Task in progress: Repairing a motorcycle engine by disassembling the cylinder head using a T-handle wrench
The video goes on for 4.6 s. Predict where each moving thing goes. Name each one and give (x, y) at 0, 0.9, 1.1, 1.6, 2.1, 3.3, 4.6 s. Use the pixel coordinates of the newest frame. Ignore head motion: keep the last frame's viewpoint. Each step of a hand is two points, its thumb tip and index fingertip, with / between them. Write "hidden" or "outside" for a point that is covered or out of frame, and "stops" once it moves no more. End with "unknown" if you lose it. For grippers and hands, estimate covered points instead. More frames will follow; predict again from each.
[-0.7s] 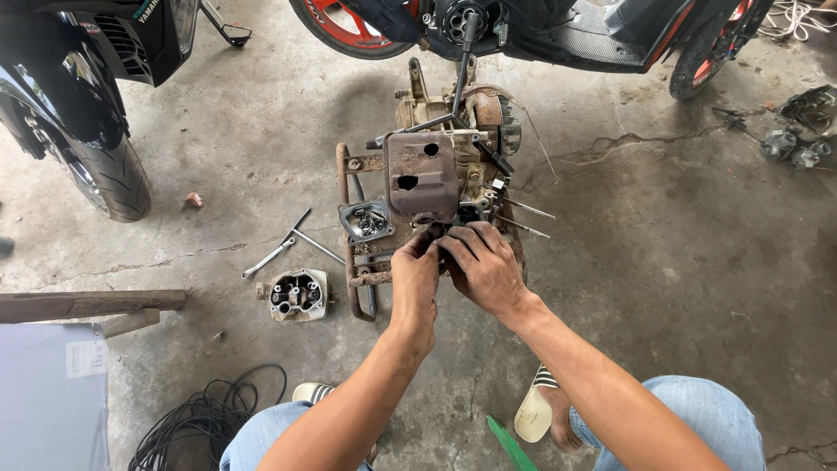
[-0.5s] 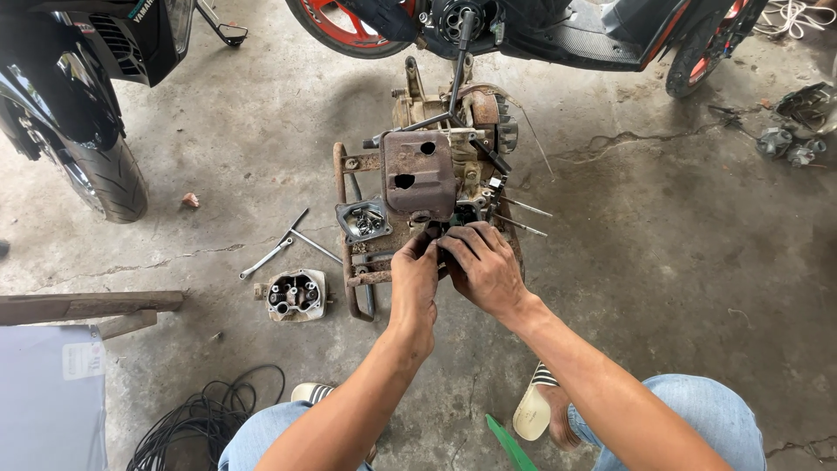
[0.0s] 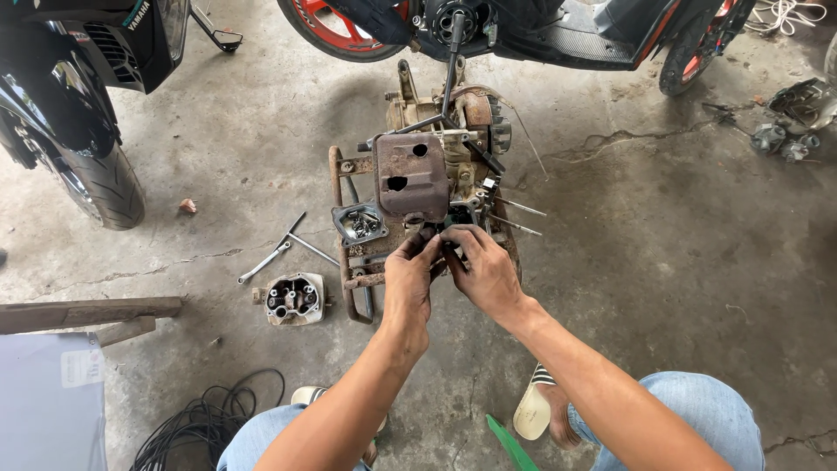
small dark metal engine part: (433, 234) (398, 241) (374, 219) (339, 232) (348, 232) hidden hidden
small metal bolt: hidden hidden hidden hidden hidden (437, 239) (419, 272)
left hand: (439, 235)/(434, 227) (406, 248)/(393, 229) (374, 223)/(365, 205) (355, 237)/(348, 223) (358, 237)/(353, 225) (433, 242)/(435, 236) (417, 270)/(408, 262)
right hand: (448, 247)/(442, 236) (448, 232)/(449, 228) (455, 236)/(453, 226) (446, 245)/(450, 227) (439, 245)/(448, 229) (442, 253)/(449, 242) (429, 282)/(434, 278)

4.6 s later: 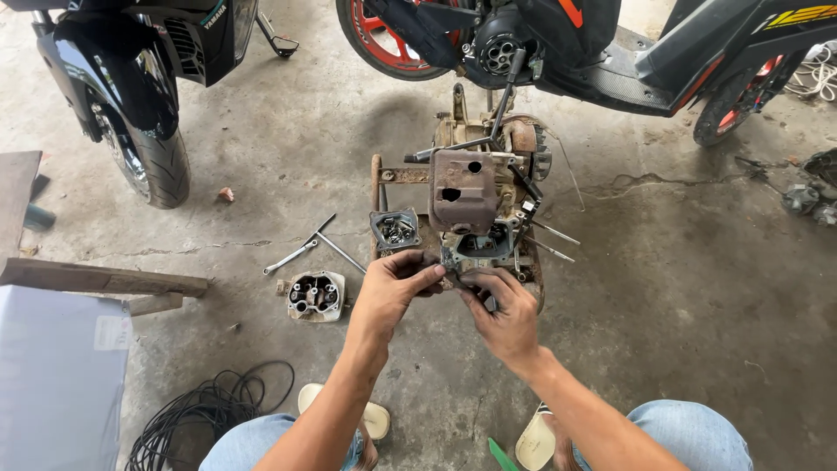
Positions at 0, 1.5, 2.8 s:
small metal bolt: (449, 273) (390, 235) (400, 233)
left hand: (447, 271)/(439, 263) (390, 235)/(386, 234) (400, 236)/(392, 228)
right hand: (458, 283)/(462, 280) (488, 251)/(480, 252) (523, 231)/(518, 229)

